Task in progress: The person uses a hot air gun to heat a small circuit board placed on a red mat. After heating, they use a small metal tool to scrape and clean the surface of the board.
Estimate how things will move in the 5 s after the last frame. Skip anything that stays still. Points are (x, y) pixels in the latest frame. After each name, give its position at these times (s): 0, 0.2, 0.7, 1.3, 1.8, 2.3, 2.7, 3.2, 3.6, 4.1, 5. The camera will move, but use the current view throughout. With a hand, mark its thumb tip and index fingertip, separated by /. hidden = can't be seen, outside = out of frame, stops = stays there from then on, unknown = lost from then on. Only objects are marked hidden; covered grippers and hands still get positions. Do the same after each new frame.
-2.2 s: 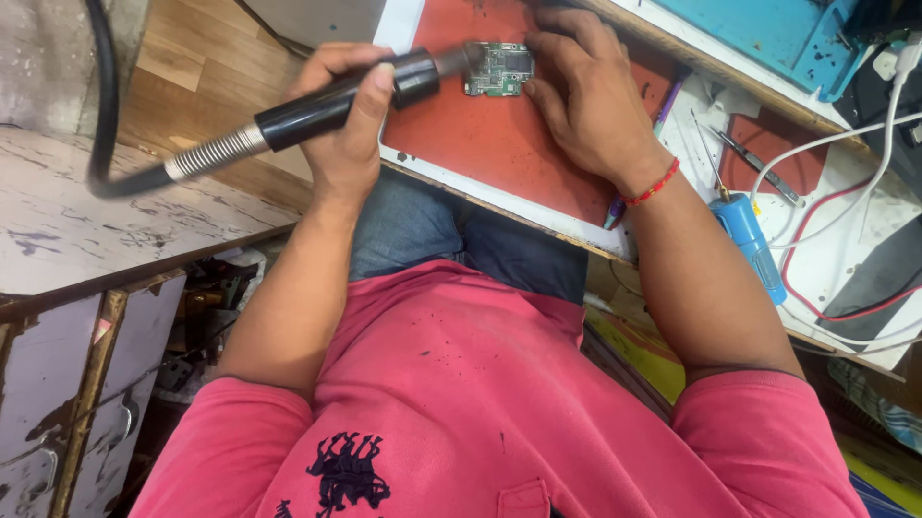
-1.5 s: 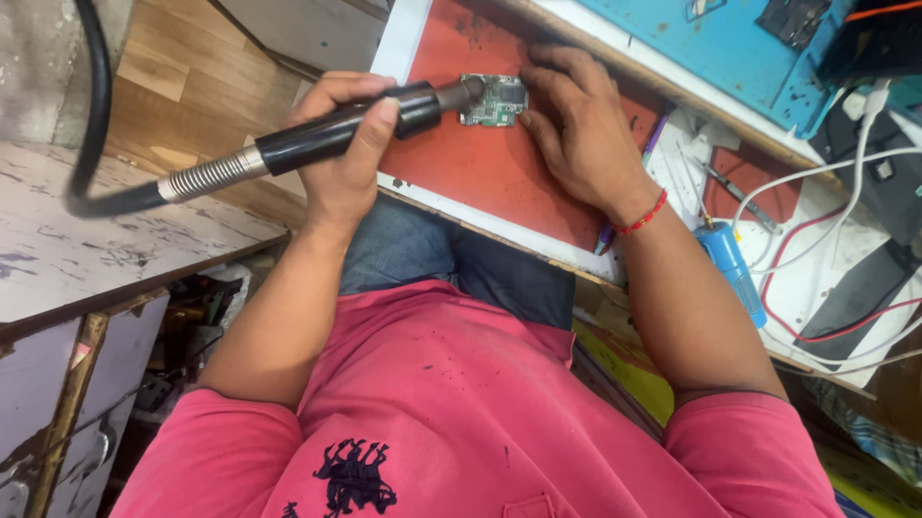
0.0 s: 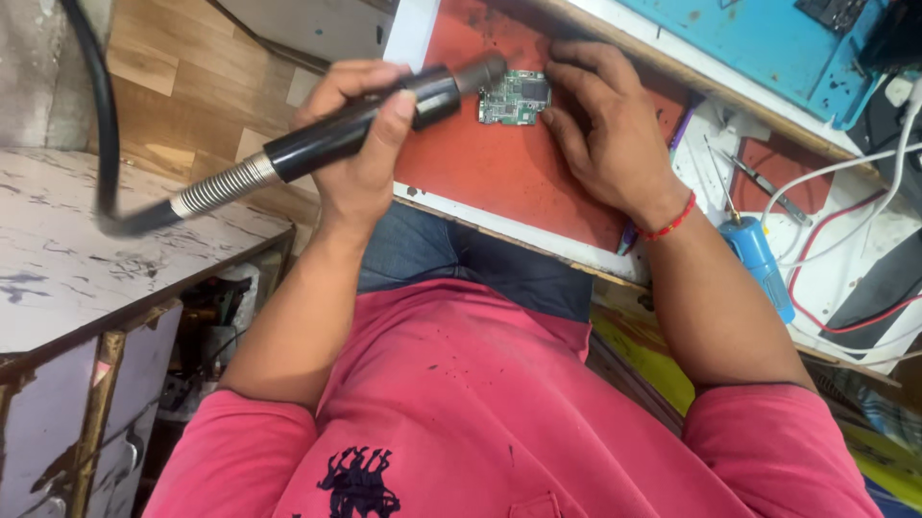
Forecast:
black hot air gun: (343, 134) (355, 153) (343, 138) (351, 155) (357, 159) (363, 162) (348, 138) (367, 155) (358, 149) stops
left hand: (410, 115)/(396, 92) (416, 122)/(404, 104) (411, 115)/(397, 93) (412, 126)/(398, 103) (416, 130)/(405, 109) (419, 131)/(405, 109) (416, 123)/(406, 98) (437, 142)/(421, 111) (428, 131)/(409, 107) (425, 126)/(408, 105) (413, 112)/(401, 93)

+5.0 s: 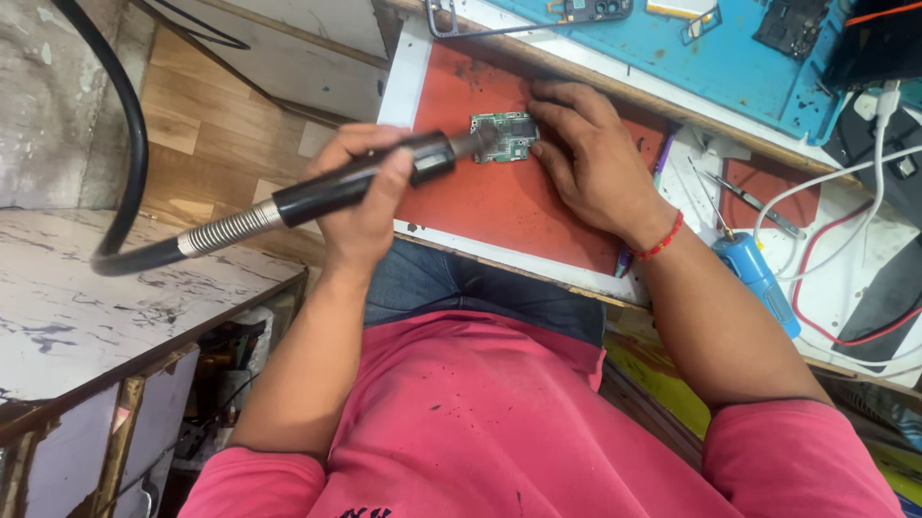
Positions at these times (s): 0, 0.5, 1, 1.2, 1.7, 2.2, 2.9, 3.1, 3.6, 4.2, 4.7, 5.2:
black hot air gun: (350, 183) (363, 186) (356, 174) (345, 179) (356, 181) (359, 186) (371, 191) (372, 191) (371, 200) (370, 196) (362, 182) (361, 187)
left hand: (405, 151)/(395, 134) (422, 164)/(407, 144) (411, 157)/(401, 141) (401, 150)/(391, 133) (416, 165)/(406, 148) (421, 170)/(406, 147) (431, 173)/(416, 149) (434, 176)/(419, 152) (434, 180)/(414, 160) (430, 173)/(411, 150) (426, 166)/(410, 145) (417, 166)/(399, 144)

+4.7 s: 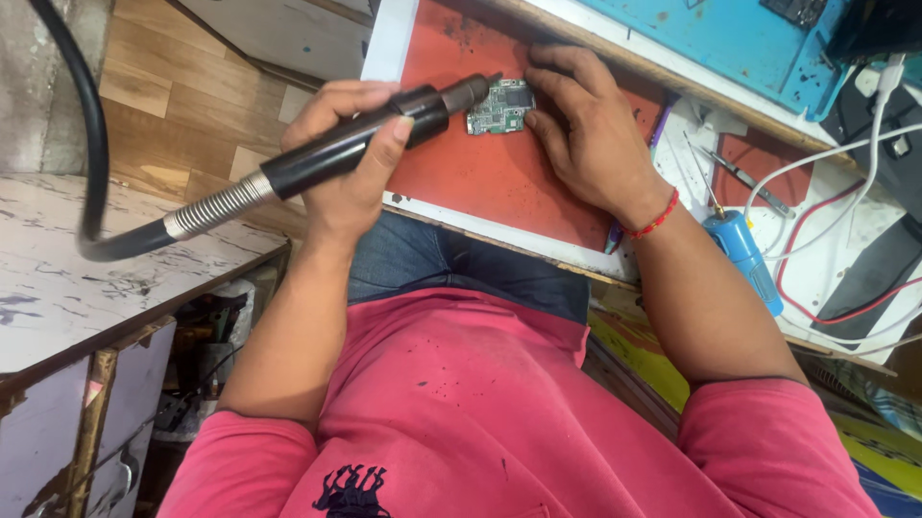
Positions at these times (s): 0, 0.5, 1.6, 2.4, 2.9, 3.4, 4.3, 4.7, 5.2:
black hot air gun: (343, 148) (341, 154) (337, 155) (354, 177) (331, 163) (326, 148) (342, 145) (356, 158) (342, 147)
left hand: (412, 133)/(395, 109) (402, 133)/(383, 108) (408, 144)/(392, 118) (415, 150)/(395, 125) (388, 134)/(382, 119) (389, 133)/(378, 114) (409, 132)/(387, 100) (421, 136)/(401, 102) (403, 120)/(382, 93)
right hand: (529, 120)/(528, 74) (534, 114)/(539, 74) (523, 131)/(518, 81) (533, 121)/(526, 79) (510, 143)/(522, 75) (521, 132)/(523, 69) (536, 129)/(529, 74) (530, 119)/(530, 70) (532, 113)/(529, 68)

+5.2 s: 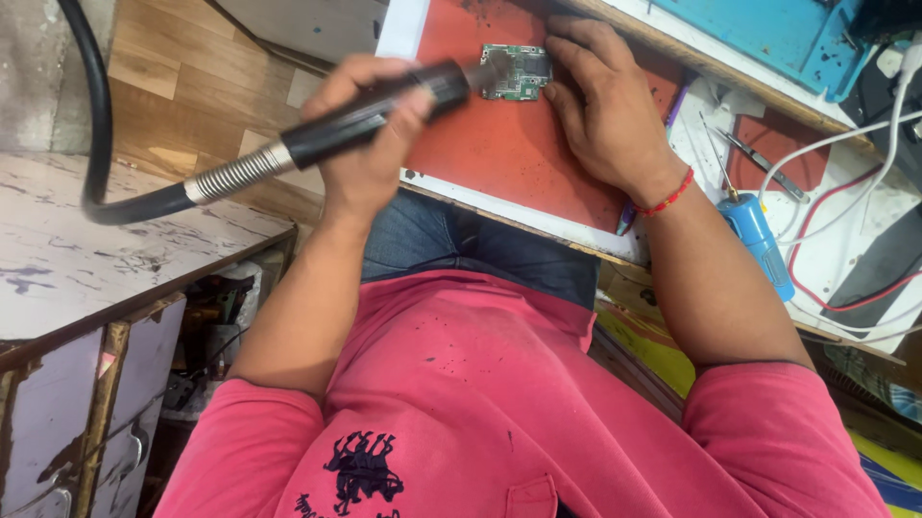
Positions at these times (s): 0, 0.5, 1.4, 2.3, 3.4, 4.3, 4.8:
black hot air gun: (362, 119) (357, 123) (345, 151) (346, 152) (364, 121) (354, 141) (358, 148)
small green circuit board: (516, 72) (520, 74) (513, 73) (513, 74) (505, 87) stops
left hand: (423, 92)/(401, 65) (412, 99)/(401, 77) (408, 124)/(377, 98) (408, 125)/(381, 101) (434, 105)/(416, 86) (421, 120)/(402, 99) (426, 129)/(407, 109)
right hand: (550, 88)/(549, 41) (554, 88)/(550, 43) (549, 90)/(547, 42) (549, 90)/(551, 46) (540, 105)/(537, 55) (542, 93)/(542, 54) (541, 93)/(541, 55)

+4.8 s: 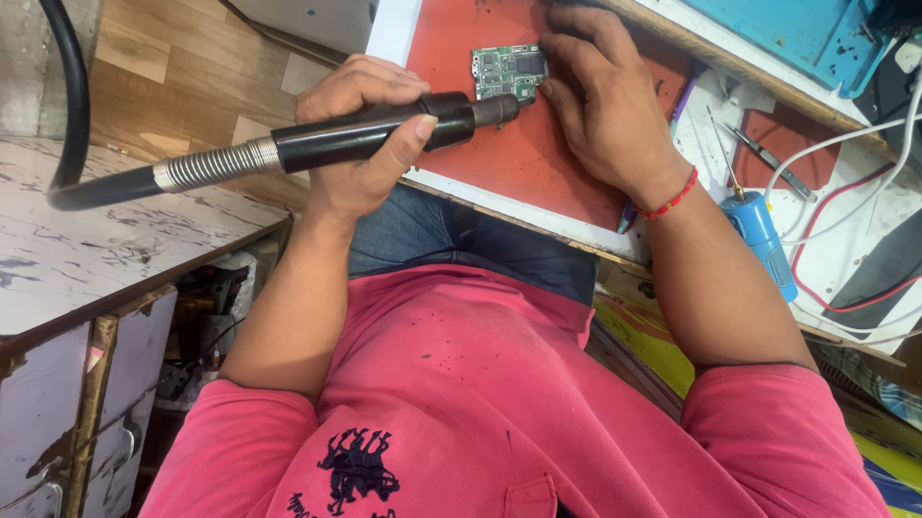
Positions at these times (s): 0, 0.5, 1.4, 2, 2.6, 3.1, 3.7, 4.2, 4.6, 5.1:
black hot air gun: (357, 135) (359, 129) (358, 131) (357, 131) (350, 129) (339, 122) (444, 141) hidden hidden hidden
small green circuit board: (509, 70) (511, 70) (511, 71) (513, 71) (523, 72) (531, 65) (536, 104) (536, 104) (536, 104) (642, 66)
purple-handled cleaning brush: (680, 105) (680, 105) (680, 105) (680, 105) (680, 105) (680, 105) (680, 105) (680, 105) (686, 118) (693, 133)
left hand: (429, 118)/(410, 96) (431, 114)/(413, 92) (433, 118)/(414, 97) (431, 120)/(413, 98) (411, 99)/(395, 80) (400, 84)/(387, 69) (441, 151)/(419, 69) unknown
right hand: (549, 85)/(551, 44) (548, 86)/(550, 46) (548, 86)/(550, 45) (550, 86)/(552, 46) (522, 108)/(536, 38) (530, 106)/(545, 34) (508, 158)/(509, 84) (543, 137)/(599, 68) (574, 130)/(607, 93) (666, 161)/(701, 139)

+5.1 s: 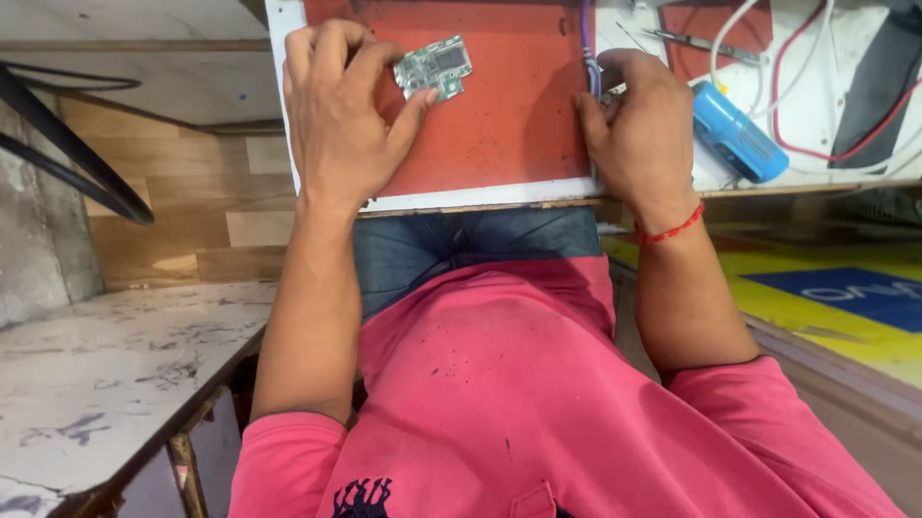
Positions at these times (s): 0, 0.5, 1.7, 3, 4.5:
small green circuit board: (434, 69) (358, 97) (366, 150) (370, 108) hidden
purple-handled cleaning brush: (591, 65) (506, 120) (472, 110) (437, 113) (482, 108)
left hand: (433, 104)/(399, 60) (424, 132)/(392, 80) (425, 119)/(388, 71) (427, 133)/(385, 88) unknown
right hand: (577, 101)/(599, 68) (531, 145)/(514, 113) (515, 144)/(467, 103) (492, 153)/(449, 118) (519, 144)/(480, 103)

